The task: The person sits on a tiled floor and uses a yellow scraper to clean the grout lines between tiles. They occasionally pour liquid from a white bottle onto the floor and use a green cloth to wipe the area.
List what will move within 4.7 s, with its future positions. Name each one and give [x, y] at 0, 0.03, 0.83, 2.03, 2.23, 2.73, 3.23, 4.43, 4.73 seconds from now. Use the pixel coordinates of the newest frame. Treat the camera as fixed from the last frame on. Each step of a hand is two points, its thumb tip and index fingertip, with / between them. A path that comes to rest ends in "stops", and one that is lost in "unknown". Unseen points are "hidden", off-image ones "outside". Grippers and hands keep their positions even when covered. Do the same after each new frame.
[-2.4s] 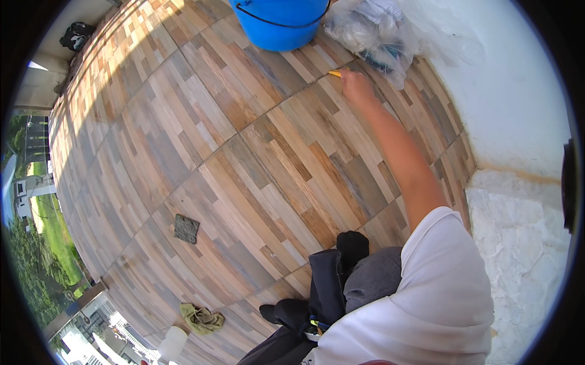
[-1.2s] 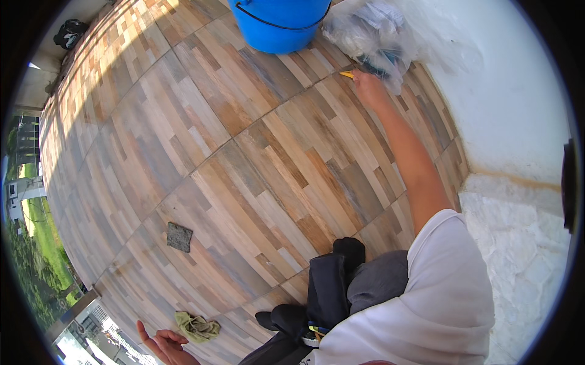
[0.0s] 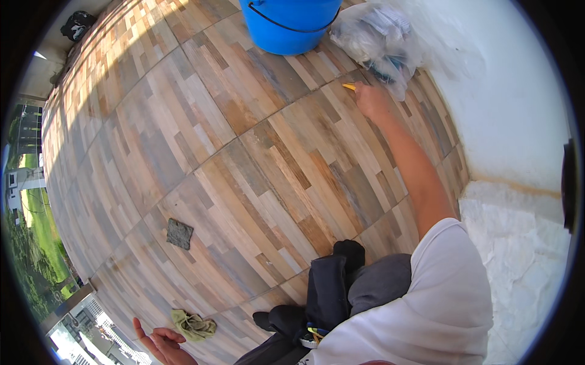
yellow scraper: [351, 87] [345, 96] [330, 87] [334, 90] [335, 91] [338, 90] [327, 94] [301, 106] [339, 82]
left hand: [150, 330]/[136, 316] [150, 333]/[136, 319] [152, 338]/[135, 323] [150, 343]/[136, 327] [150, 343]/[133, 327] [148, 348]/[132, 333] [150, 347]/[133, 332] [150, 349]/[131, 333] [147, 358]/[128, 343]
right hand: [359, 89]/[358, 84] [354, 95]/[352, 89] [335, 93]/[333, 87] [336, 81]/[336, 84] [337, 82]/[338, 85] [338, 82]/[340, 84] [329, 84]/[328, 87] [302, 97]/[302, 100] [339, 77]/[338, 75]

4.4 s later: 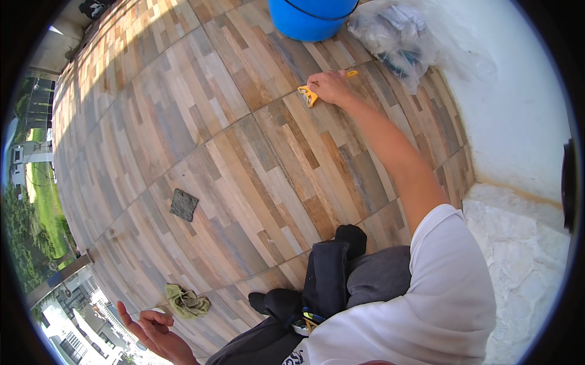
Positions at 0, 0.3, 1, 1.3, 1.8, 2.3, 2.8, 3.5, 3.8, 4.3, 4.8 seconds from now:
yellow scraper: [311, 94] [349, 74] [347, 62] [337, 62] [330, 66] [322, 69] [315, 71] [290, 65] [360, 62] [337, 62] [345, 60]
left hand: [138, 320]/[120, 303] [133, 329]/[115, 313] [131, 313]/[115, 298] [129, 313]/[114, 298] [127, 314]/[112, 298] [126, 313]/[111, 299] [129, 319]/[110, 304] [125, 322]/[110, 309] [130, 322]/[114, 309] [132, 309]/[113, 298] [129, 309]/[112, 295]
right hand: [313, 85]/[312, 88] [349, 69]/[348, 67] [345, 66]/[344, 57] [334, 66]/[332, 58] [332, 69]/[329, 60] [325, 73]/[320, 63] [315, 76]/[310, 67] [291, 71]/[287, 61] [358, 67]/[357, 57] [338, 67]/[334, 58] [342, 65]/[336, 55]

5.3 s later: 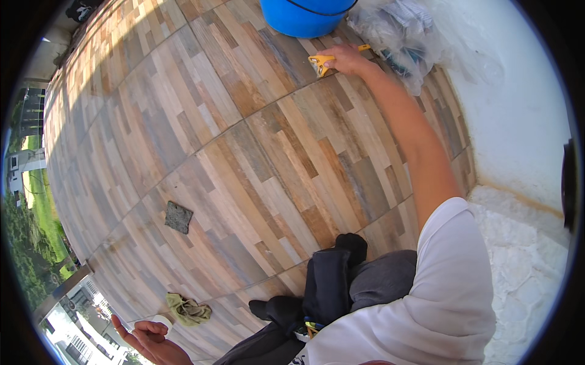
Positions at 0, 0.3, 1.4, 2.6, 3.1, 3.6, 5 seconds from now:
yellow scraper: [324, 60] [323, 64] [359, 52] [317, 66] [261, 75] [201, 133] [172, 152]
left hand: [133, 331]/[115, 316] [132, 333]/[115, 319] [130, 327]/[109, 315] [133, 322]/[114, 304] outside outside [196, 362]/[180, 350]
right hand: [326, 65]/[319, 56] [329, 67]/[322, 56] [359, 56]/[354, 45] [320, 69]/[313, 59] [274, 81]/[261, 61] [206, 134]/[197, 120] [186, 151]/[174, 157]

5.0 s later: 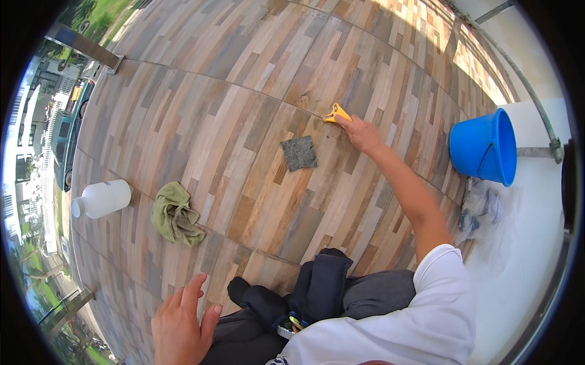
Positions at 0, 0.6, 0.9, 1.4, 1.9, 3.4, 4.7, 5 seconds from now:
yellow scraper: [340, 113] [332, 110] [300, 94] [291, 86] [262, 80] [230, 100] [280, 145] [278, 145]
dark gray scouring pad: [299, 153] [299, 153] [299, 153] [299, 153] [299, 153] [222, 106] [270, 149] [269, 149]
left hand: [215, 305]/[199, 276] [218, 296]/[206, 269] [217, 307]/[205, 278] [203, 309]/[190, 279] [192, 310]/[180, 282] [168, 330]/[142, 304] [168, 230]/[156, 224] [175, 221]/[164, 222]
right hand: [350, 127]/[337, 117] [344, 123]/[331, 115] [311, 106]/[299, 100] [301, 100]/[290, 94] [274, 90]/[259, 87] [236, 108]/[232, 100] [287, 158]/[283, 149] [285, 154]/[283, 146]

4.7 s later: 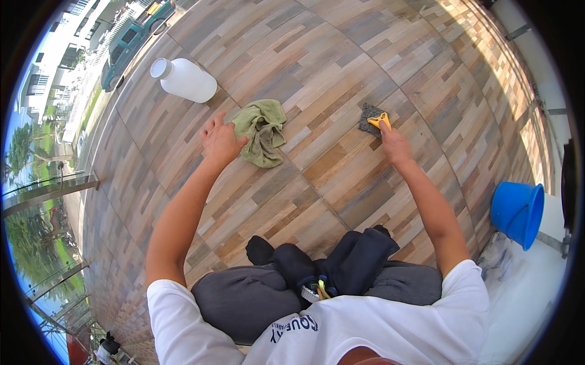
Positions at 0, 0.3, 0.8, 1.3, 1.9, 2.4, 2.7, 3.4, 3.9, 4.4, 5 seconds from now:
yellow scraper: [381, 121] [382, 120] [367, 124] [296, 112] [345, 43] [315, 21] [311, 17] [328, 10] [343, 15] [335, 19] outside
dark gray scouring pad: [371, 120] [372, 119] [362, 122] [288, 116] [320, 72] stops
green cloth: [261, 132] [262, 132] [244, 143] [162, 180] [170, 173] stops
white plastic bottle: [186, 80] [186, 80] [186, 80] [186, 80] [184, 81] [183, 84] [155, 118] [151, 126] stops
left hand: [246, 140]/[232, 130] [255, 137]/[240, 133] [209, 147]/[204, 140] [144, 197]/[130, 186] [183, 84]/[139, 77] [173, 77]/[138, 84] [137, 110]/[112, 130] [129, 122]/[111, 144] [129, 124]/[113, 140] [130, 122]/[117, 135] [129, 126]/[118, 134]
right hand: [383, 134]/[382, 126] [385, 129]/[385, 123] [370, 129]/[371, 121] [304, 120]/[302, 111] [349, 51]/[349, 44] [322, 23]/[320, 21] [318, 20]/[316, 17] [336, 19]/[329, 15] [348, 19]/[344, 17] [340, 25]/[333, 19] outside

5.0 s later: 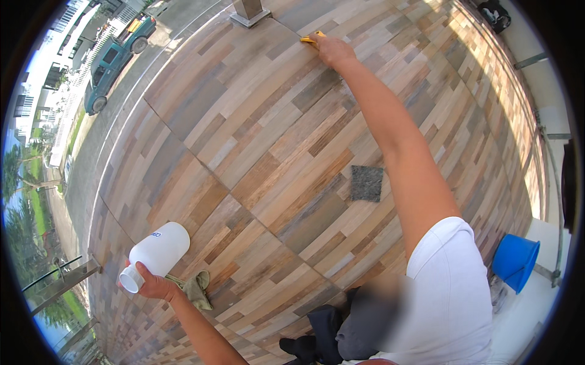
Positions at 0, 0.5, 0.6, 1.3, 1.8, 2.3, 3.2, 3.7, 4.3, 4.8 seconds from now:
yellow scraper: [314, 38] [363, 55] [346, 53] [287, 16] [280, 12] [283, 22] [281, 19] [281, 15] [300, 28] [375, 169]
white plastic bottle: [158, 253] [159, 248] [157, 252] [160, 259] [161, 260] [160, 258] [161, 259] [160, 259] [163, 251] [163, 240]
left hand: [135, 264]/[124, 269] [136, 260]/[121, 269] [136, 261]/[122, 270] [139, 270]/[121, 280] [140, 272]/[122, 280] [140, 268]/[121, 277] [140, 271]/[122, 280] [140, 269]/[121, 279] [142, 262]/[121, 275] [142, 252]/[122, 270]
right hand: [326, 47]/[313, 39] [378, 68]/[367, 53] [364, 61]/[352, 48] [296, 18]/[286, 12] [283, 11]/[289, 8] [295, 23]/[288, 13] [288, 18]/[286, 10] [289, 16]/[287, 7] [304, 29]/[300, 20] [388, 178]/[379, 164]

